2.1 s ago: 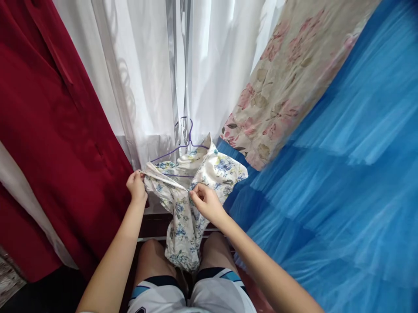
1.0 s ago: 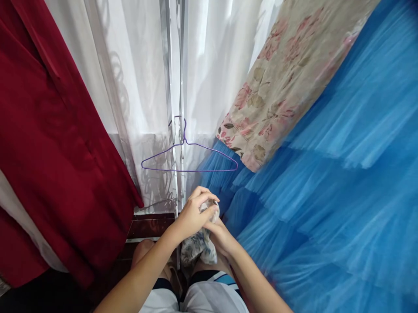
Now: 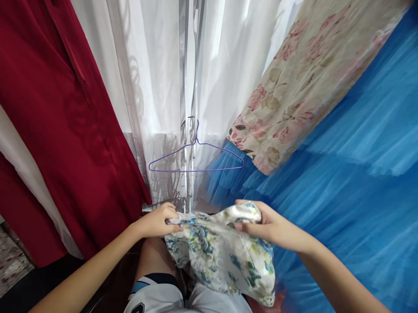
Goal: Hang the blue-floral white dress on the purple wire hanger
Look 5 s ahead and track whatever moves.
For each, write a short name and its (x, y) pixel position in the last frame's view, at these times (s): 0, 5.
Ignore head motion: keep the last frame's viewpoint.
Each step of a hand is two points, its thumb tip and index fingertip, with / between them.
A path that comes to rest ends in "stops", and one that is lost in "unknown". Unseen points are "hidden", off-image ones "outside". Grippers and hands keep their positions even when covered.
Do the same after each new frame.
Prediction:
blue-floral white dress: (221, 252) (172, 209)
right hand: (239, 226)/(240, 221) (191, 217)/(193, 225)

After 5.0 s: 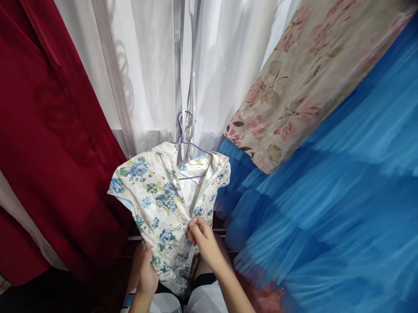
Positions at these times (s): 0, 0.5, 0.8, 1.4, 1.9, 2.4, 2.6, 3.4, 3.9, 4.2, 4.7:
blue-floral white dress: (168, 213) (177, 202) (174, 205) (182, 209) (181, 208) (173, 200) (166, 198) (197, 255) (212, 219) (189, 212) (189, 201)
right hand: (191, 221)/(193, 230) (181, 228)/(186, 239) (185, 188)/(187, 196) (186, 158)/(189, 166) (182, 168)/(186, 174) (183, 169)/(189, 176) (181, 181)/(186, 187) (207, 229)/(200, 238) (241, 164)/(243, 168) (202, 149)/(203, 155) (202, 153)/(202, 156)

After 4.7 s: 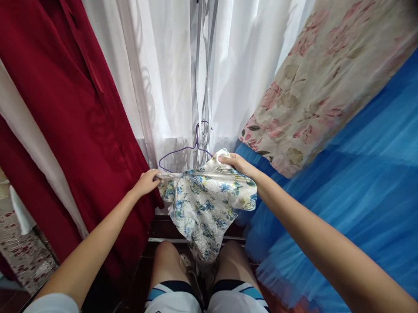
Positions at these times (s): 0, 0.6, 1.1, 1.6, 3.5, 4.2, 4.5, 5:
blue-floral white dress: (206, 205) (206, 206) (210, 209) hidden (197, 217) (204, 207) (216, 217) (209, 208)
purple wire hanger: (194, 155) (194, 155) (201, 150) hidden (213, 149) stops
left hand: (159, 181)/(162, 178) (174, 155)/(174, 152) (181, 159)/(180, 156) unknown
right hand: (218, 160)/(217, 163) (222, 161)/(221, 163) (260, 156)/(255, 164) (208, 233)/(188, 198) (214, 225)/(219, 237) (219, 170)/(219, 178) (219, 167)/(218, 173) (216, 179)/(217, 185)

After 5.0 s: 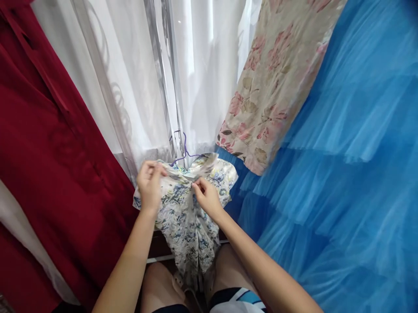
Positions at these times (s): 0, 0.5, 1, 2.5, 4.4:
blue-floral white dress: (188, 216) (201, 216) (207, 242) (200, 243) (188, 219)
left hand: (160, 167)/(159, 169) (168, 207)/(167, 211) (209, 216)/(211, 217) (150, 219)/(159, 220) (142, 177)/(142, 182)
right hand: (194, 185)/(196, 190) (218, 201)/(221, 207) (213, 219)/(210, 220) (224, 201)/(215, 188) (231, 175)/(221, 178)

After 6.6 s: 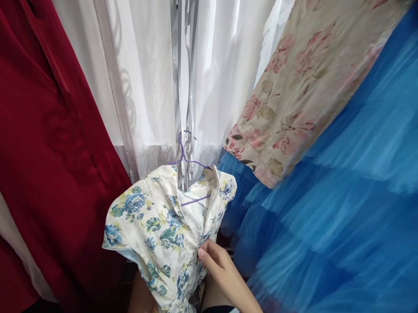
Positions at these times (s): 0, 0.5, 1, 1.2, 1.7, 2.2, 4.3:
blue-floral white dress: (171, 235) (170, 235) (172, 230) (169, 230) (176, 218) (172, 224) (192, 232)
right hand: (200, 249)/(203, 258) (195, 249)/(201, 253) (197, 253)/(204, 264) (189, 257)/(197, 267) (185, 253)/(187, 266) (180, 171)/(182, 178) (202, 227)/(206, 234)

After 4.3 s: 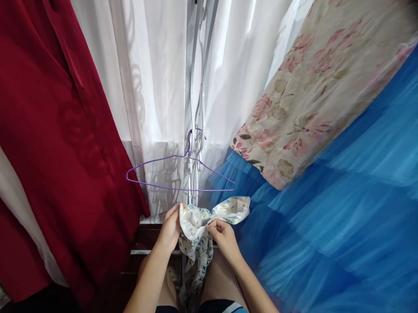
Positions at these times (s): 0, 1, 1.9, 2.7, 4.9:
blue-floral white dress: (199, 230) (226, 265) (201, 220) (190, 208) (201, 220)
purple wire hanger: (184, 170) (184, 170) (184, 170) (184, 170) (232, 149)
left hand: (185, 207)/(186, 208) (224, 257)/(216, 222) (171, 227)/(167, 234) (143, 172)/(149, 172) (151, 197)/(172, 192)
right hand: (208, 226)/(212, 233) (229, 257)/(231, 256) (215, 170)/(214, 169) (215, 175)/(211, 176) (252, 192)/(253, 162)

